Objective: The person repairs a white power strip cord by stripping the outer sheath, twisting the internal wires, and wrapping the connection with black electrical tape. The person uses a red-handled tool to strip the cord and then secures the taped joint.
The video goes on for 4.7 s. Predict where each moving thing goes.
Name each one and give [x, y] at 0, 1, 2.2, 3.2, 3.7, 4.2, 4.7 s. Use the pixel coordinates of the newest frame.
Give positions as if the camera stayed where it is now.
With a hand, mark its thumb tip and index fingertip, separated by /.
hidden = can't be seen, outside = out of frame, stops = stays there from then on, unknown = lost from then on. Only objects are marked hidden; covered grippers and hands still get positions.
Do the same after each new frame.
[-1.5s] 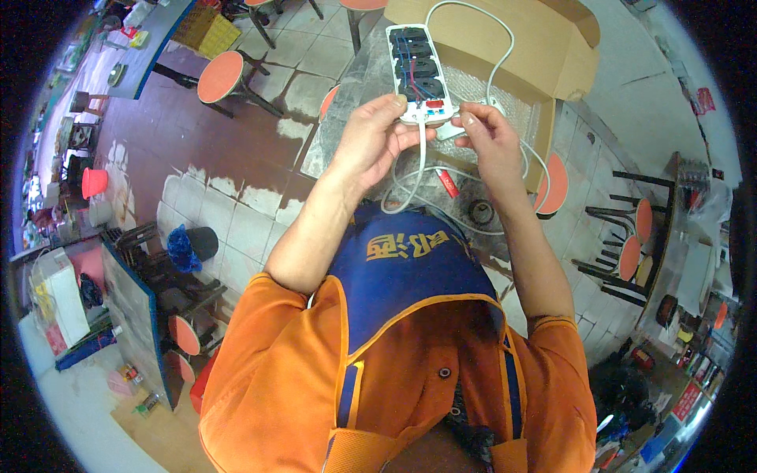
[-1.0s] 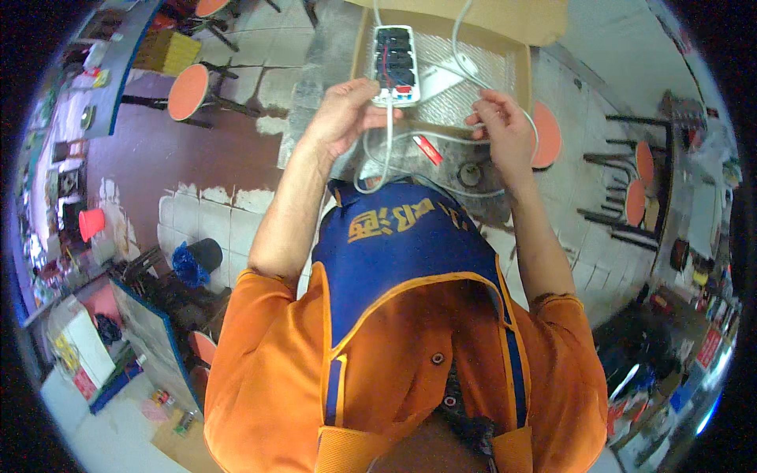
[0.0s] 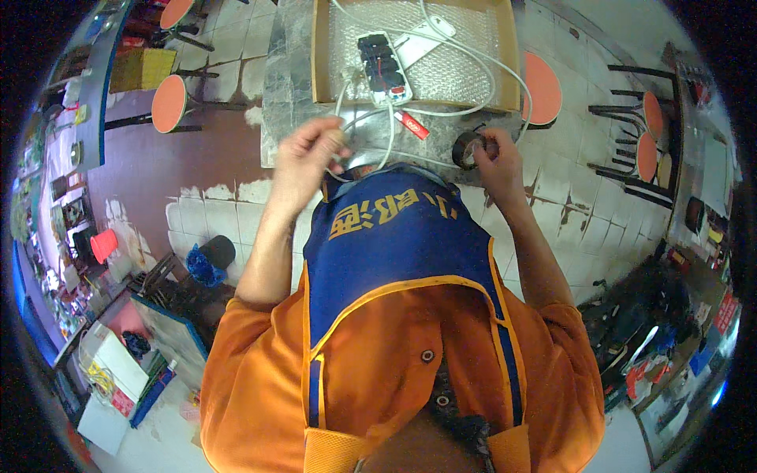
black electrical tape roll: [471, 150] [356, 144] [363, 189] [341, 161] [341, 154] [352, 169] [357, 177]
left hand: [340, 133]/[345, 125] [348, 157]/[347, 121] [374, 204]/[354, 173] [349, 175]/[327, 160] [353, 178]/[340, 159] [361, 187]/[346, 170] [368, 191]/[349, 175]
right hand: [475, 148]/[479, 135] [372, 149]/[366, 152] [384, 184]/[379, 181] [361, 159]/[353, 147] [365, 162]/[368, 157] [382, 172]/[386, 164] [371, 170]/[374, 164]

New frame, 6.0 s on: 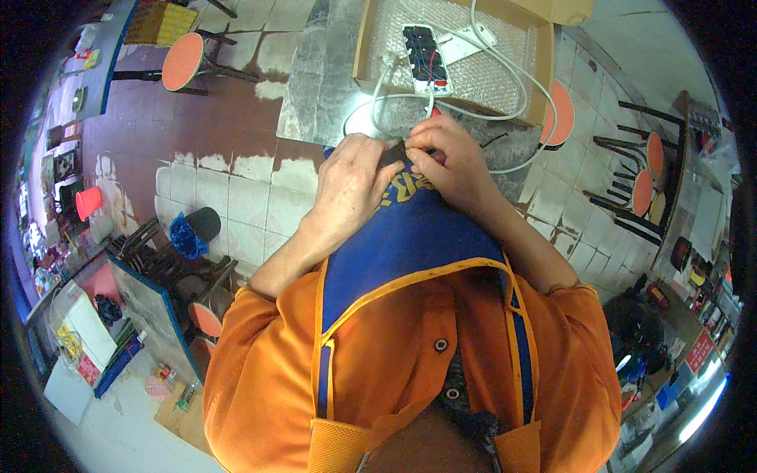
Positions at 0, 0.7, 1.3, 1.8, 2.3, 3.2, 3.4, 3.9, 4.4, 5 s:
right hand: [414, 155]/[412, 147] [411, 167]/[422, 160] [410, 160]/[419, 154] [429, 156]/[434, 149] [413, 163]/[421, 158] [421, 151]/[420, 139] [410, 160]/[410, 147] [410, 158]/[408, 151] [411, 157]/[417, 152] [419, 152]/[419, 144]

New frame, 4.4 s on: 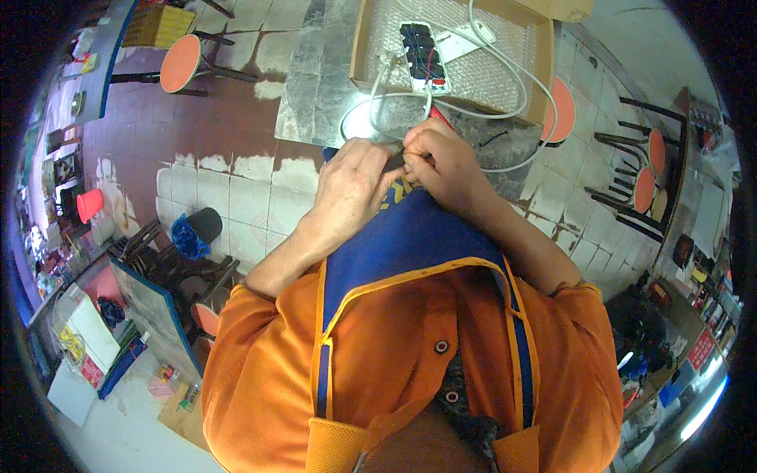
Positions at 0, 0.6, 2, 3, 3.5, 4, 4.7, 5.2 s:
black electrical tape roll: [394, 157] [393, 153] [391, 162] [394, 156] [394, 158] [388, 150] [397, 179] [401, 183]
left hand: [399, 175]/[390, 156] [398, 169]/[383, 151] [403, 176]/[390, 154] [400, 169]/[385, 153] [400, 174]/[389, 156] [384, 147]/[382, 133] [404, 197]/[402, 141] [405, 211]/[423, 152]
right hand: [409, 158]/[415, 153] [417, 153]/[417, 144] [407, 154]/[401, 152] [414, 153]/[406, 143] [410, 160]/[416, 158] [412, 148]/[401, 123] [408, 164]/[406, 162] [420, 172]/[427, 170]

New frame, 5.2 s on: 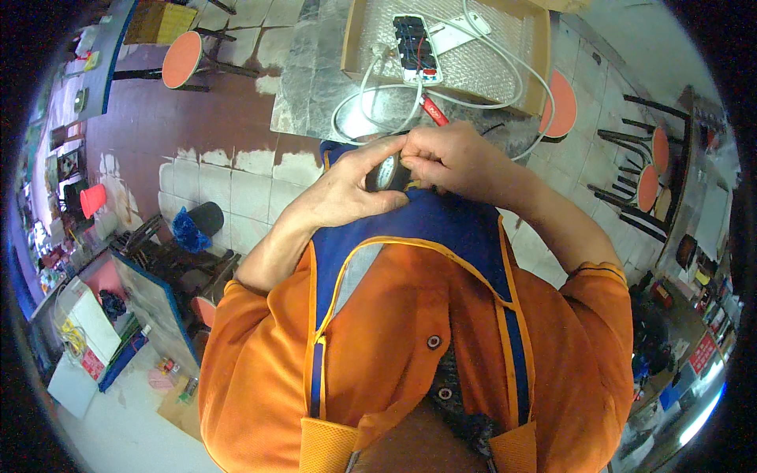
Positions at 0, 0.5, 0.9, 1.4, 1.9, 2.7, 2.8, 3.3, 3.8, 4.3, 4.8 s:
black electrical tape roll: [389, 173] [394, 169] [395, 172] [390, 169] [396, 172] [388, 164] [388, 160] [394, 167] [385, 170] [389, 173] [400, 185]
strip of black electrical tape: hidden hidden hidden hidden hidden [418, 141] [420, 139] [421, 154] [426, 151] [422, 159] hidden
left hand: [394, 201]/[412, 141] [402, 197]/[418, 137] [401, 193]/[421, 145] [397, 195]/[414, 138] [402, 198]/[415, 144] [394, 198]/[411, 138] [390, 196]/[408, 136] [407, 192]/[417, 146] [394, 193]/[409, 135] [397, 201]/[412, 153] [406, 210]/[416, 171]
right hand: [407, 160]/[415, 159] [420, 162]/[426, 158] [421, 167]/[424, 159] [441, 137]/[444, 126] [424, 165]/[429, 159] [431, 143]/[428, 138] [434, 139]/[427, 133] [421, 161]/[427, 164] [451, 148]/[447, 154] [418, 173]/[410, 151] [426, 195]/[431, 193]

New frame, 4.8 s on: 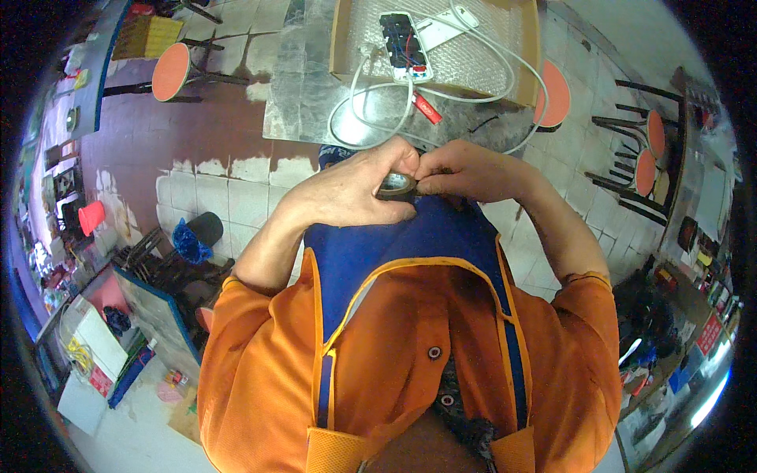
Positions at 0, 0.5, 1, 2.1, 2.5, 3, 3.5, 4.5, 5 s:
black electrical tape roll: [396, 186] [404, 179] [428, 179] [467, 126] stops
strip of black electrical tape: hidden hidden hidden [511, 144] [479, 131] [435, 134] [425, 118] [406, 62] [406, 64]
left hand: [404, 210]/[411, 171] [425, 185]/[420, 173] [453, 182]/[444, 180] [474, 142]/[466, 126] [467, 128]/[466, 125] [434, 131]/[439, 133] [414, 113]/[419, 113] [382, 66]/[385, 61] [395, 68]/[403, 59]
right hand: [424, 194]/[428, 192] [432, 189]/[441, 187] [459, 204]/[466, 200] [515, 140]/[508, 143] [492, 125]/[492, 118] [439, 125]/[438, 105] [437, 107]/[428, 95] [424, 65]/[423, 65] [416, 70]/[409, 64]

